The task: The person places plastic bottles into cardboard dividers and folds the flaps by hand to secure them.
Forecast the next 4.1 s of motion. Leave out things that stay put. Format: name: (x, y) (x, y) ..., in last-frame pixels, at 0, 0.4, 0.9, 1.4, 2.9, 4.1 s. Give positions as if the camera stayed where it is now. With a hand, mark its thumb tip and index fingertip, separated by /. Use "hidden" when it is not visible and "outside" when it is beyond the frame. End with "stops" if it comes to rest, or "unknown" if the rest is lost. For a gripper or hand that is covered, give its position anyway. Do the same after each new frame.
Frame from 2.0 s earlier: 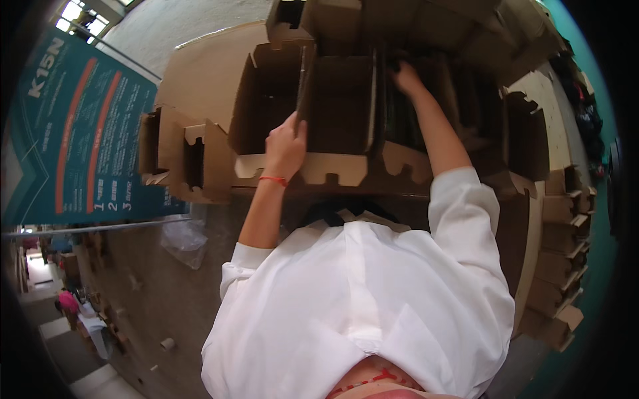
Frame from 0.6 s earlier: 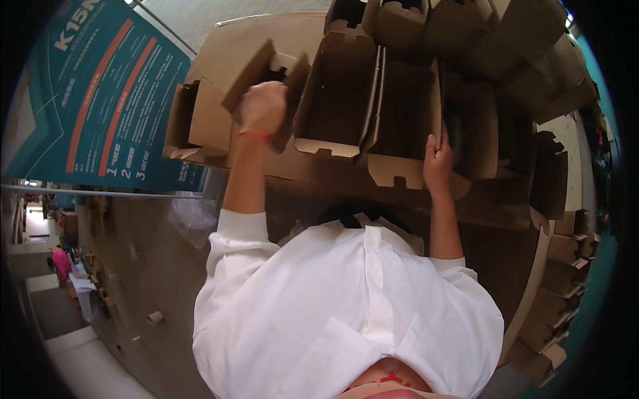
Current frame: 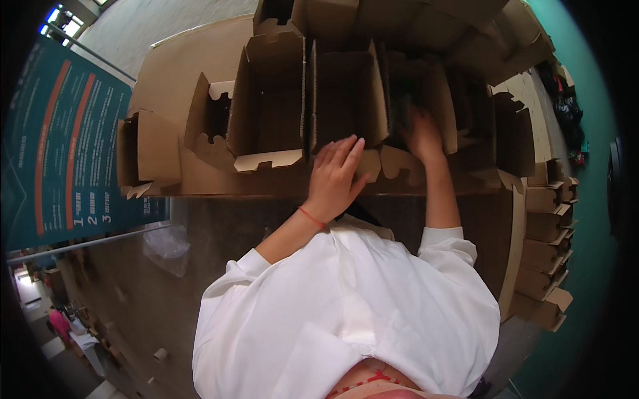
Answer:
clear bottle with green label: hidden hidden (386, 99) (393, 112) hidden (274, 111)
left hand: (359, 171)/(363, 146) (352, 167)/(359, 147) (350, 161)/(355, 144) (352, 161)/(356, 144) (303, 153)/(300, 137) (305, 152)/(304, 134)
right hand: (404, 134)/(412, 108) (394, 127)/(382, 102) (380, 130)/(378, 98) (398, 102)/(397, 92) (255, 124)/(249, 105) (402, 104)/(421, 85)

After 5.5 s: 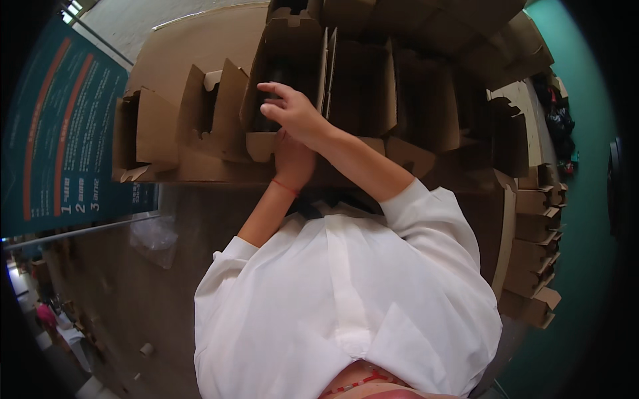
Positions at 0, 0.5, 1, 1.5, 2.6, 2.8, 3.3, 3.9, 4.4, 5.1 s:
large open cardboard box: (287, 85) (291, 86) (291, 83) (290, 86) (290, 85) (289, 86) (290, 83) (290, 82) (287, 87) (229, 77)
large open cardboard box: (359, 92) (359, 92) (359, 92) (359, 92) (359, 92) (359, 92) (359, 92) (359, 92) (355, 94) (296, 81)
large open cardboard box: (425, 108) (425, 108) (425, 108) (425, 108) (425, 108) (425, 108) (425, 108) (425, 108) (420, 96) (369, 68)
clear bottle with green label: hidden hidden hidden (421, 84) (341, 107) stops
clear bottle with green label: hidden hidden hidden hidden hidden hidden (432, 85) (369, 104) stops
left hand: (316, 135)/(314, 119) (313, 136)/(317, 115) (318, 136)/(318, 114) (330, 119)/(316, 131) (322, 124)/(314, 131) (321, 123)/(313, 131) (322, 122)/(315, 132) (320, 123)/(312, 131) (321, 118)/(312, 125) (267, 107)/(260, 115)
right hand: (269, 105)/(267, 84) (406, 121)/(410, 115) (407, 113)/(414, 111) (447, 90)/(424, 85) (402, 111)/(405, 103) (387, 125)/(389, 117) (447, 91)/(426, 85) (347, 101)/(367, 79) (386, 93)/(385, 88) (329, 74)/(326, 74)

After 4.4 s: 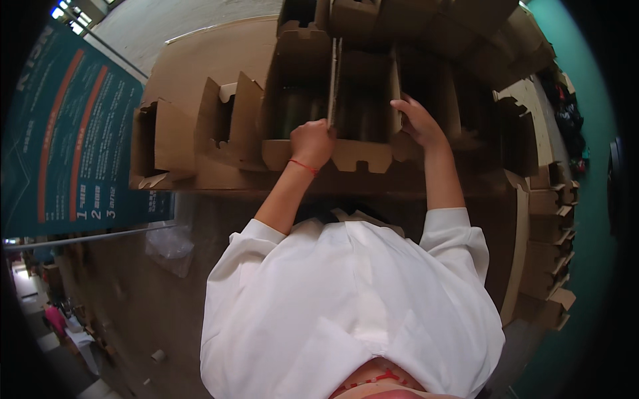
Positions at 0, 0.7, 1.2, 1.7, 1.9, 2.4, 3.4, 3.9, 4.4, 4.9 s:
large open cardboard box: (298, 98) (241, 90) (251, 93) stops
large open cardboard box: (362, 102) (306, 91) (316, 91) stops
large open cardboard box: (425, 100) (375, 76) (380, 84) (380, 84) (380, 84) (383, 83) (376, 92) (378, 99) stops
small narrow cardboard box: hidden (447, 105) (456, 106) (440, 115) stops
small narrow cardboard box: hidden (485, 118) (485, 118) (485, 118) (485, 118) (485, 118) (485, 118) (475, 118) (466, 111) (466, 111)
clear bottle with green label: hidden hidden hidden hidden hidden (427, 140) (354, 117) stops
left hand: (332, 126)/(324, 134) (280, 118)/(273, 126) (371, 139)/(378, 116) (408, 164)/(421, 146) (404, 164)/(414, 144) (387, 138)/(391, 116) (386, 145)/(381, 144) (378, 154)/(374, 152) stops
right hand: (393, 100)/(391, 94) (337, 84)/(334, 84) (441, 115)/(444, 114) (426, 128)/(421, 121) (404, 135)/(403, 128) (419, 115)/(415, 116) (404, 96)/(410, 77) (449, 130)/(450, 118) (451, 125)/(453, 120) (486, 117)/(477, 84)

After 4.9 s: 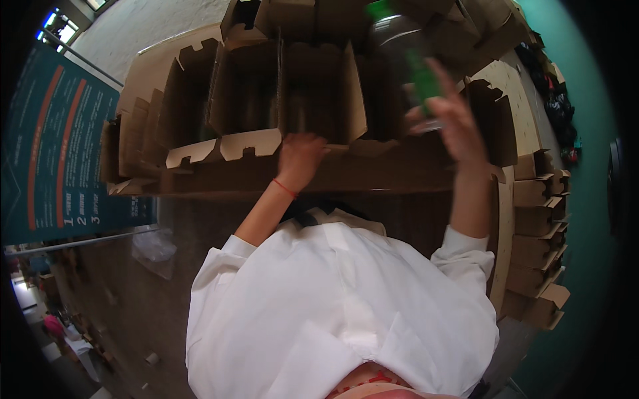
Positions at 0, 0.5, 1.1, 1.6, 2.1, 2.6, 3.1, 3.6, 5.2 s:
small narrow cardboard box: (115, 153) (115, 153) (115, 153) (115, 153) (115, 153) (115, 153) (115, 153) (124, 138) (107, 133)
small narrow cardboard box: (143, 135) (143, 135) (143, 135) (143, 135) (143, 135) (143, 135) (143, 135) (143, 135) (134, 119)
small narrow cardboard box: (432, 99) (432, 99) (417, 106) stops
clear bottle with green label: (407, 68) (329, 119) (329, 119) (329, 119) (329, 119) (329, 119) hidden hidden hidden
clear bottle with green label: hidden hidden hidden hidden (479, 129) (375, 106) (312, 113) stops
left hand: (324, 149)/(322, 146) (326, 152)/(324, 148) (318, 150)/(320, 144) (315, 151)/(316, 143) (321, 150)/(323, 142) (322, 150)/(322, 143) (299, 153)/(302, 149) (140, 151)/(135, 158) (164, 114)/(162, 119)
right hand: (431, 98)/(426, 64) (348, 92)/(360, 73) (404, 117)/(406, 112) (449, 142)/(454, 142) (483, 126)/(486, 124) (403, 118)/(388, 86) (320, 126)/(319, 100) (346, 156)/(342, 139) (287, 112)/(279, 99)

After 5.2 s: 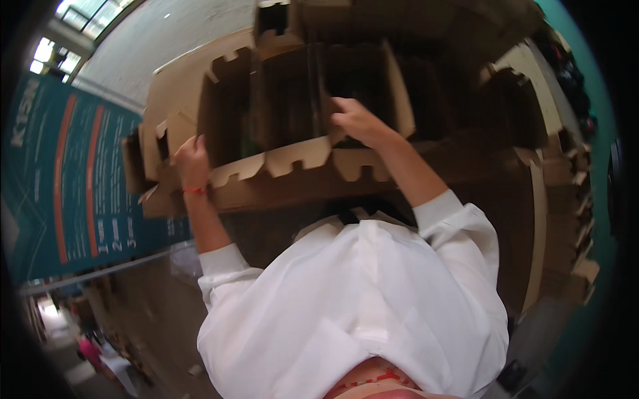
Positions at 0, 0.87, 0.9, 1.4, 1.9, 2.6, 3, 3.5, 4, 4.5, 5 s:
small narrow cardboard box: (168, 145) (157, 153) stops
large open cardboard box: (228, 115) (213, 115) stops
large open cardboard box: (364, 100) (348, 107) (348, 107) (348, 107) (348, 107) (348, 107) (339, 111) (327, 107) (320, 111) (339, 112) (414, 107)
small narrow cardboard box: (424, 100) (424, 100) (424, 100) (424, 100) (424, 100) (424, 100) (424, 100) (552, 114) (554, 202) (549, 174) (549, 174)
small narrow cardboard box: (455, 98) (455, 98) (455, 98) (450, 110) (581, 118) (541, 123) stops
left hand: (198, 135)/(196, 141) (417, 165)/(426, 145) (419, 163)/(427, 144) (416, 153)/(417, 140) (409, 146)/(416, 128) (406, 151)/(405, 123) (381, 145)/(372, 130) (371, 141)/(364, 134) (371, 142)/(365, 138) (391, 135)/(386, 126) (448, 154)/(446, 133)
right hand: (333, 120)/(320, 108) (487, 115)/(486, 105) (488, 115)/(488, 104) (441, 139)/(440, 134) (595, 143)/(598, 140) (545, 120)/(554, 113) (459, 128)/(465, 110) (567, 155)/(559, 153) (543, 216)/(540, 216) (519, 146)/(530, 139) (464, 131)/(463, 113)

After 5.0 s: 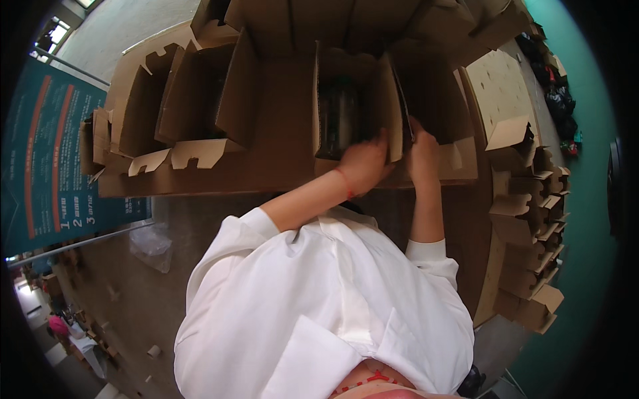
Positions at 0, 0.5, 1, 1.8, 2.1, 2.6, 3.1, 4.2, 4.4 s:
large open cardboard box: (354, 105) (349, 108) (343, 118) (350, 108) (352, 111) (358, 108) (350, 107) (351, 109) (346, 106)
clear bottle with green label: hidden hidden (337, 133) (337, 133) (337, 133) (355, 125) (324, 107) hidden hidden
clear bottle with green label: (344, 115) (339, 113) (368, 95) hidden hidden hidden hidden hidden hidden
left hand: (385, 159)/(387, 136) (301, 142)/(303, 122) (310, 143)/(315, 127) (336, 168)/(324, 142) (334, 166)/(320, 156) (338, 162)/(325, 154) (333, 162)/(320, 154) stops
right hand: (410, 136)/(414, 117) (335, 138)/(350, 103) (389, 133)/(407, 83) (420, 97)/(424, 83) (336, 106)/(346, 89) (345, 109)/(354, 103) (325, 121)/(339, 88) (323, 124)/(324, 106) (319, 129)/(322, 115)

